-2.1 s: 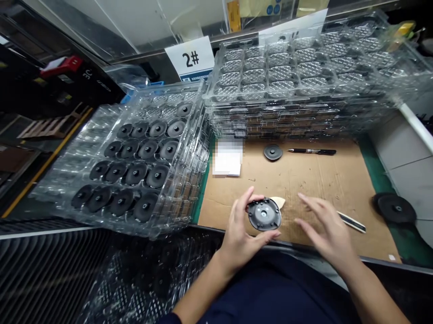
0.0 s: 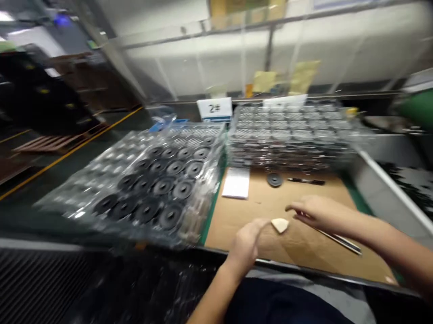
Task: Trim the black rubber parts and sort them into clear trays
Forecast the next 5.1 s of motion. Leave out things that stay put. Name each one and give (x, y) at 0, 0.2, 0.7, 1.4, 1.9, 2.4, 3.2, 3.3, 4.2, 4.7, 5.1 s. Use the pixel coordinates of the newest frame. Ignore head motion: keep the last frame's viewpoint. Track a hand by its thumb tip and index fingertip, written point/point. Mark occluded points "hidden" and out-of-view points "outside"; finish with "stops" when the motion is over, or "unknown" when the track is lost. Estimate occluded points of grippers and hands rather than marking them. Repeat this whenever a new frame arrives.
black rubber disc: hidden outside outside (304, 218) (279, 229) (248, 220) (270, 211) (273, 219) (276, 211) (277, 207) (282, 212)
cream wedge-shaped sponge: (280, 225) (280, 225) (280, 225) (280, 225) (280, 225) (275, 226) hidden hidden hidden (293, 245) hidden
left hand: (257, 239)/(268, 225) (258, 228)/(268, 218) (258, 226)/(264, 219) (287, 208)/(311, 209) (268, 221)/(287, 223) (241, 221)/(242, 214) (273, 224)/(268, 209) (275, 225)/(270, 208) unknown

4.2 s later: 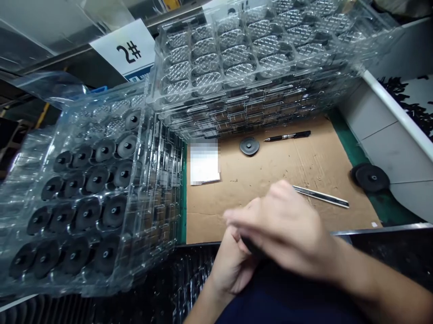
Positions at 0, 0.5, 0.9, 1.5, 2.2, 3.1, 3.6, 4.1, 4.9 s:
black rubber disc: (240, 219) (243, 208) (251, 217) (252, 229) (248, 226) (241, 217) (244, 227) (248, 237) (254, 252)
cream wedge-shaped sponge: hidden (273, 231) hidden hidden (266, 249) (271, 220) (249, 238) (255, 235) (241, 243)
right hand: (255, 222)/(237, 210) (274, 225)/(268, 221) (259, 220)/(243, 211) (264, 242)/(245, 230) (279, 248)/(261, 235) (275, 213)/(268, 208) (252, 244)/(233, 238) (277, 243)/(255, 242) (278, 246)/(256, 239)

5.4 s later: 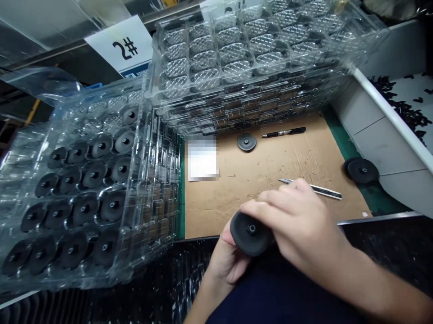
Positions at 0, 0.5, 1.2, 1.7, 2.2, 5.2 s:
black rubber disc: hidden hidden (235, 218) (246, 222) (257, 226) (222, 217)
cream wedge-shaped sponge: hidden hidden (233, 241) (241, 214) (247, 194) (257, 202)
right hand: (256, 218)/(238, 218) (258, 201)/(242, 198) (241, 242)/(222, 232) (269, 219)/(250, 210) (266, 197)/(250, 197) (306, 266)/(291, 258)

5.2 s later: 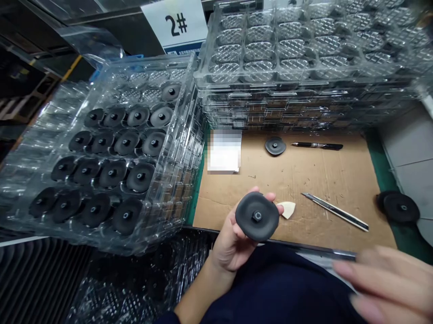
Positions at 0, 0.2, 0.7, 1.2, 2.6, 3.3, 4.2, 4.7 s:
black rubber disc: (257, 216) (258, 216) (265, 220) (270, 233) (268, 232) (265, 219) (260, 216) (262, 217)
cream wedge-shaped sponge: (288, 210) (288, 210) (289, 213) (275, 221) (280, 216) (288, 217) stops
silver utility knife: (336, 212) (336, 212) (336, 212) (336, 212) (336, 212) (318, 226) (306, 236) (326, 220)
left hand: (246, 229)/(257, 192) (249, 231)/(257, 192) (255, 231)/(262, 197) (282, 235)/(275, 201) (245, 226)/(270, 204) (276, 233)/(244, 198) (272, 226)/(246, 202) (275, 227)/(246, 200)
right hand: (340, 294)/(326, 280) (305, 214)/(301, 198) (289, 214)/(281, 207) (287, 240)/(265, 223) (285, 221)/(276, 208) (305, 225)/(302, 215) (300, 236)/(290, 221) (314, 219)/(307, 208)

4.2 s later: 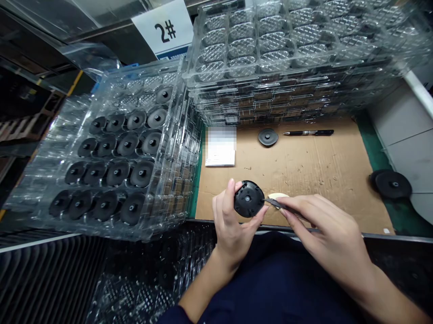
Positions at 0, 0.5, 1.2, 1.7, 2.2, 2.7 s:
black rubber disc: (248, 199) (250, 199) (243, 186) (242, 187) (252, 191) (254, 191)
silver utility knife: (290, 212) (311, 199) (331, 199) stops
left hand: (263, 209)/(231, 185) (265, 210)/(231, 183) (258, 193)/(230, 165) (257, 195)/(227, 167) (267, 199)/(241, 171) (269, 202)/(240, 171)
right hand: (287, 214)/(276, 201) (301, 199)/(294, 190) (280, 259)/(273, 260) (283, 257)/(286, 268) (255, 233)/(257, 239) (291, 224)/(289, 227)

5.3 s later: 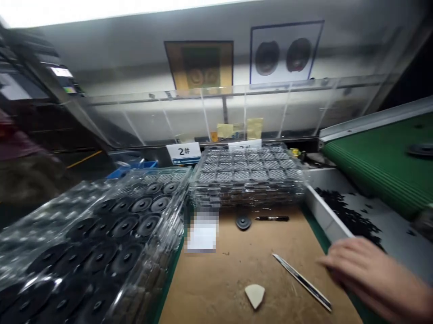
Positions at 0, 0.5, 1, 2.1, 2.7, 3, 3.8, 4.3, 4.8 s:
black rubber disc: (422, 150) (355, 219) (292, 283) (219, 311) (214, 302) (215, 300) (234, 293) (245, 314) (242, 299)
cream wedge-shaped sponge: (255, 295) (255, 295) (255, 295) (255, 295) (257, 299) (251, 311) hidden hidden hidden

